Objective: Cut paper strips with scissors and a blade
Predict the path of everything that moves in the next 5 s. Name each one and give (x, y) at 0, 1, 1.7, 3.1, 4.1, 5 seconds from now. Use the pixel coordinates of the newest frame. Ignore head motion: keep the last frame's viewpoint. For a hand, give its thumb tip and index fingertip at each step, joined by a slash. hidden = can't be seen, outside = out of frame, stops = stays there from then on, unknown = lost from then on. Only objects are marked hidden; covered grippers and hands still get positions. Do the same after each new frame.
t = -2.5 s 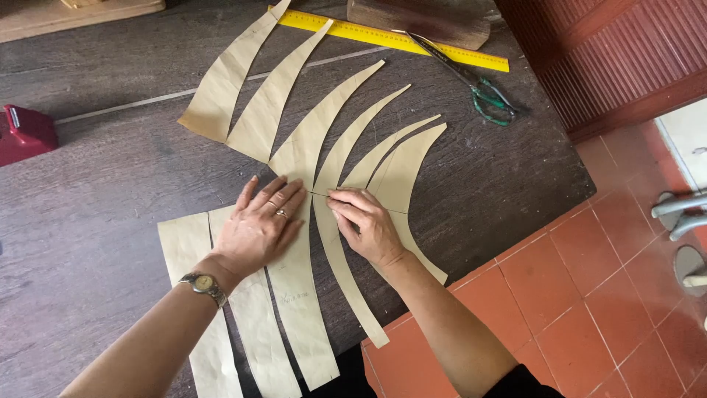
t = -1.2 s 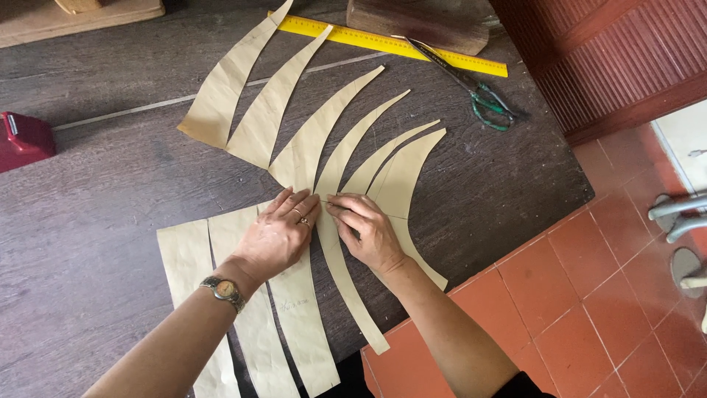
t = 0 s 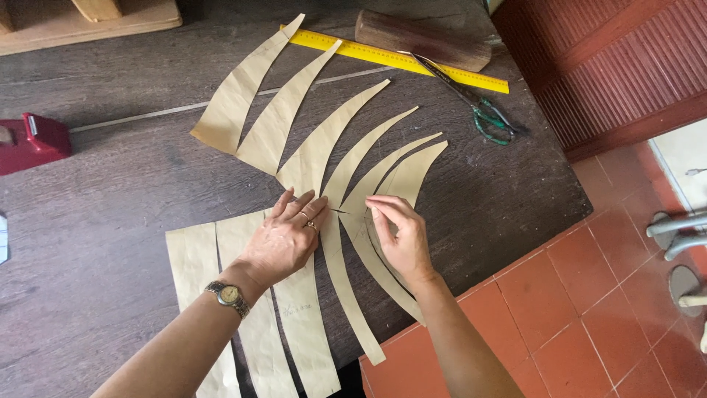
left hand: (313, 235)/(327, 211) (296, 248)/(302, 215) stops
right hand: (376, 209)/(365, 203) (361, 219)/(348, 207) (351, 242)/(342, 211) (349, 245)/(341, 217) (343, 252)/(329, 230) (346, 250)/(331, 231)

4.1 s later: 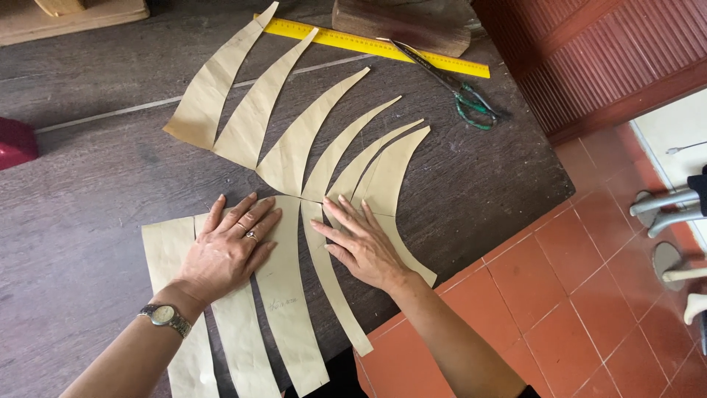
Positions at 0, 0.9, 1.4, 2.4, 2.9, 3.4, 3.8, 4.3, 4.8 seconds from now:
left hand: (274, 246)/(280, 215) (273, 245)/(280, 214) (287, 216)/(290, 185) (284, 223)/(288, 190) (285, 222)/(288, 188) (292, 229)/(300, 199) (304, 234)/(311, 211) stops
right hand: (325, 245)/(310, 224) (328, 243)/(312, 225) (326, 244)/(311, 225) (323, 245)/(306, 228) (325, 244)/(309, 227) (329, 241)/(313, 225) (329, 242)/(312, 226) (333, 241)/(316, 223) (407, 228)/(396, 211)

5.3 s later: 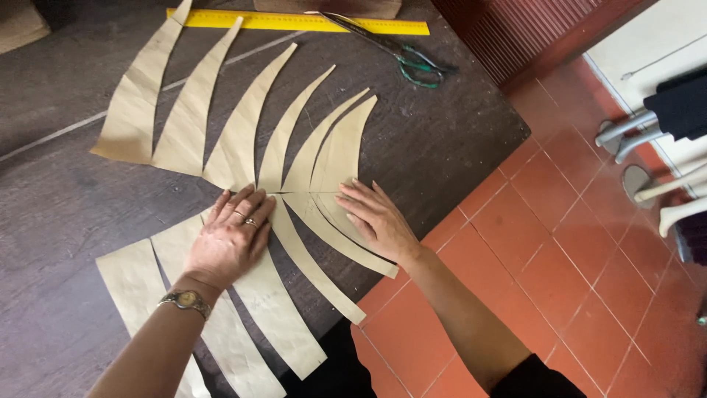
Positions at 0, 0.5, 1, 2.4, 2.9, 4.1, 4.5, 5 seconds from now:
dark wooden block: (328, 7) (328, 7) (328, 7) (328, 7) (328, 7) (328, 7) (328, 7) outside
left hand: (270, 227)/(275, 202) (271, 228)/(274, 201) (271, 229)/(276, 201) (268, 229)/(271, 202) (227, 237)/(230, 212) (263, 230)/(257, 198) (271, 233)/(261, 198) (273, 226)/(266, 195)
right hand: (348, 216)/(335, 201) (348, 204)/(333, 189) (365, 199)/(350, 183) (281, 209)/(265, 199) (280, 208)/(266, 201) (215, 118)/(209, 104) (341, 16)/outside (335, 11)/outside

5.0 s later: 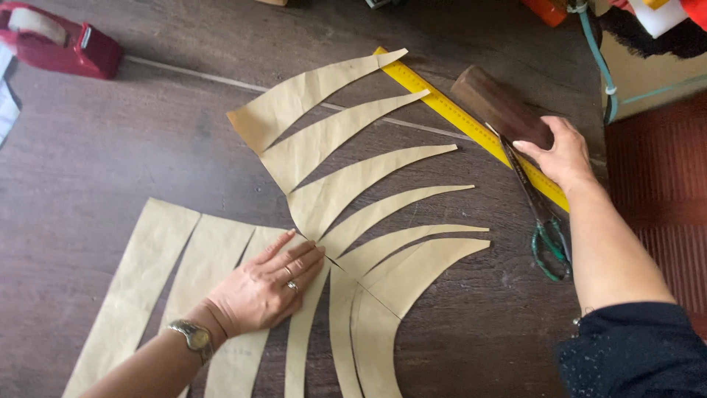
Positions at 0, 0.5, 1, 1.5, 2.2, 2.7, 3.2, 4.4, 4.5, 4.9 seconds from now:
dark wooden block: (503, 111) (431, 253) (380, 313) (390, 325) (514, 348) outside stops
right hand: (517, 144)/(541, 119) (450, 291)/(476, 268) (411, 338)/(437, 308) (420, 342)/(444, 311) (509, 368)/(542, 354) (410, 343)/(414, 316) (369, 313)/(369, 283) (340, 331)/(337, 293) stops

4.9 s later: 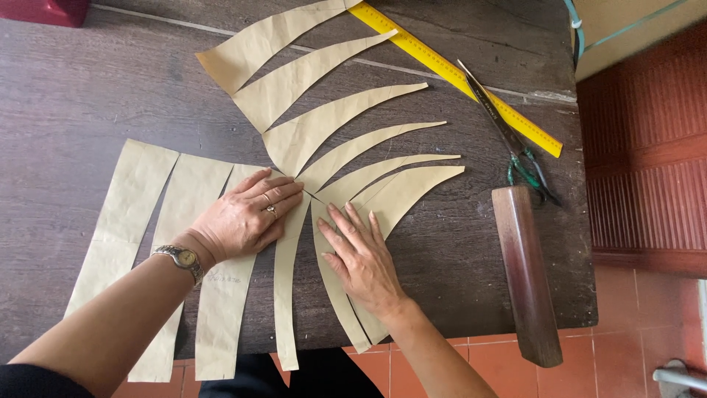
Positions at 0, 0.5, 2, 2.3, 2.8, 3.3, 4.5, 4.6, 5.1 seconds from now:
dark wooden block: (527, 275) (527, 275) (527, 275) (527, 275) (527, 275) (525, 266) (497, 272) (501, 274) (505, 275)
right hand: (322, 254)/(316, 220) (321, 254)/(315, 222) (318, 255)/(313, 223) (317, 254)/(312, 222) (488, 229)/(522, 209) (508, 267)/(540, 251) (480, 275)/(511, 253) (484, 271)/(516, 251) (339, 241)/(330, 219)

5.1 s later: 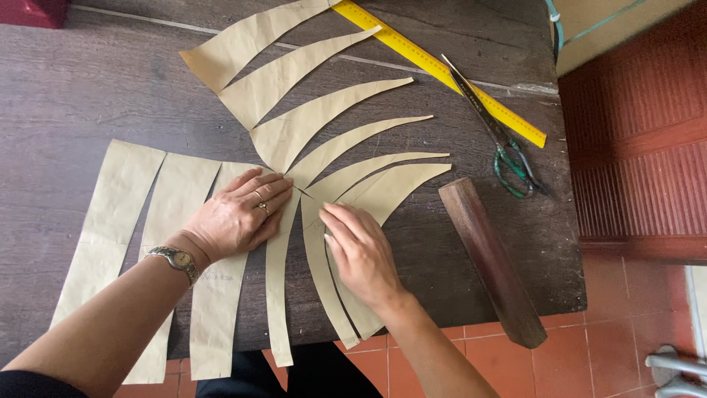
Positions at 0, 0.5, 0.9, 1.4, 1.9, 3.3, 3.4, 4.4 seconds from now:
left hand: (281, 214)/(291, 192) (281, 212)/(291, 192) (280, 212)/(289, 192) (293, 209)/(306, 187) (302, 212)/(305, 194) (313, 226)/(313, 203) stops
right hand: (328, 234)/(318, 212) (308, 217)/(298, 197) (306, 214)/(293, 195) (307, 214)/(298, 203) (351, 246)/(348, 223) stops

